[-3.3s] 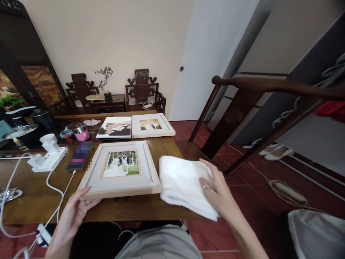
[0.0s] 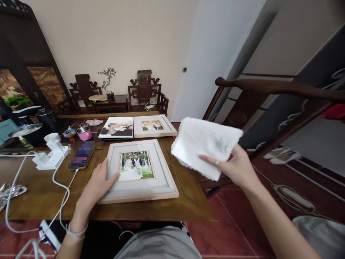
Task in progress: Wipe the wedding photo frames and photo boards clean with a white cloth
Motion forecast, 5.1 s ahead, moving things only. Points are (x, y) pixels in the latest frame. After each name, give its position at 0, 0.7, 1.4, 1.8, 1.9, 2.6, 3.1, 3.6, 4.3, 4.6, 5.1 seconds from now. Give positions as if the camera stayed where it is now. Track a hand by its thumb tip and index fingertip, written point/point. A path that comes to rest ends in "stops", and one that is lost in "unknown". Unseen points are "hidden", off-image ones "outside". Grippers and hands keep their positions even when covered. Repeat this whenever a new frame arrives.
folded white cloth: (205, 146) (166, 162) (163, 162) (164, 157) (162, 147) (159, 163) (138, 144) (172, 160) (167, 152) (176, 183) (141, 180)
left hand: (118, 173)/(110, 162) (114, 170)/(117, 158) (116, 169)/(123, 159) (113, 170)/(124, 160) (113, 170)/(123, 159) (115, 169)/(123, 159) (113, 171)/(124, 159) (114, 172)/(122, 158) stops
right hand: (202, 153)/(210, 143) (182, 176)/(162, 176) (173, 177)/(151, 176) (176, 174)/(152, 165) (171, 160)/(151, 153) (168, 178)/(143, 171) (141, 152)/(129, 154) (177, 173)/(161, 176) (172, 162)/(155, 163) (188, 203)/(160, 201) (134, 199)/(129, 199)

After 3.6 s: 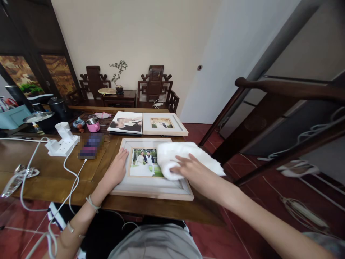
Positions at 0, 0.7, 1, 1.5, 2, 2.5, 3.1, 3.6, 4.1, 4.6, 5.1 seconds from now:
folded white cloth: (184, 159) (178, 150) (189, 183) (150, 175) (180, 163) (171, 155) (164, 141) (165, 180) (148, 142) (169, 162) (151, 160)
right hand: (189, 172)/(170, 173) (183, 161)/(165, 160) (200, 203)/(170, 199) (143, 193)/(136, 192) (193, 181)/(168, 175) (175, 171)/(155, 166) (168, 156)/(150, 147) (171, 200)/(147, 195) (150, 156)/(136, 152) (169, 174)/(157, 176) (152, 177)/(136, 175)

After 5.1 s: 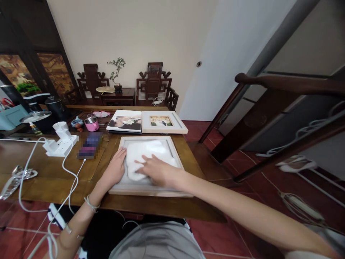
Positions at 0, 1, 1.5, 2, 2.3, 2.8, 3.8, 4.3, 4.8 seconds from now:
folded white cloth: (151, 159) (190, 174) (149, 171) (174, 170) (151, 169) (187, 157) (146, 139) (180, 144) (177, 141)
right hand: (152, 176)/(136, 174) (196, 189)/(177, 192) (151, 189)/(143, 193) (170, 189)/(166, 196) (151, 189)/(146, 191) (198, 170)/(179, 173) (144, 147)/(137, 149) (187, 154)/(170, 155) (187, 155)/(168, 152)

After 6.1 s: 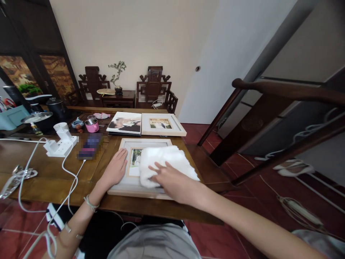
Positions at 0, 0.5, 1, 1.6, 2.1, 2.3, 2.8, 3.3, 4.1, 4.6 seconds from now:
folded white cloth: (166, 165) (149, 141) (157, 150) (169, 164) (146, 142) (149, 157) (150, 142) (149, 151) (163, 165) (169, 164)
right hand: (163, 184)/(150, 182) (148, 156)/(138, 151) unknown

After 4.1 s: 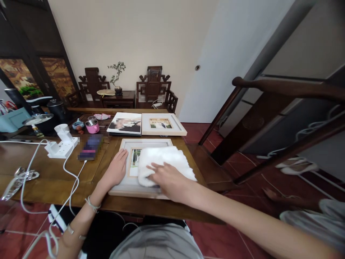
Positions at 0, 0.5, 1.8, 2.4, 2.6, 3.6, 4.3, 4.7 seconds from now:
folded white cloth: (164, 165) (170, 164) (143, 143) (171, 175) (153, 159) (164, 170) (161, 173) (167, 182)
right hand: (161, 184)/(152, 182) (169, 178)/(160, 182) (144, 154)/(134, 154) (170, 191)/(166, 197) (152, 174)/(140, 170) (163, 191)/(151, 193) (158, 195)/(149, 195) (166, 205)/(152, 204)

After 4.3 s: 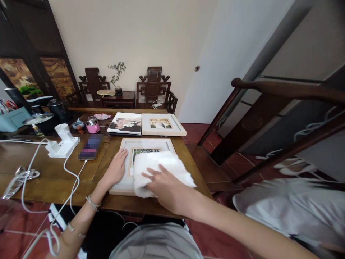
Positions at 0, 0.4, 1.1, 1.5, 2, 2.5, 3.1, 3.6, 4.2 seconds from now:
folded white cloth: (161, 172) (167, 181) (180, 180) (158, 179) (190, 165) (191, 166) (175, 140) (151, 141) (172, 153)
right hand: (158, 194)/(149, 194) (166, 204)/(152, 203) (175, 203)/(168, 206) (154, 201)/(148, 202) (195, 184)/(177, 183) (192, 183)/(177, 185) (172, 147)/(161, 144) (151, 150)/(143, 151) (177, 161)/(163, 164)

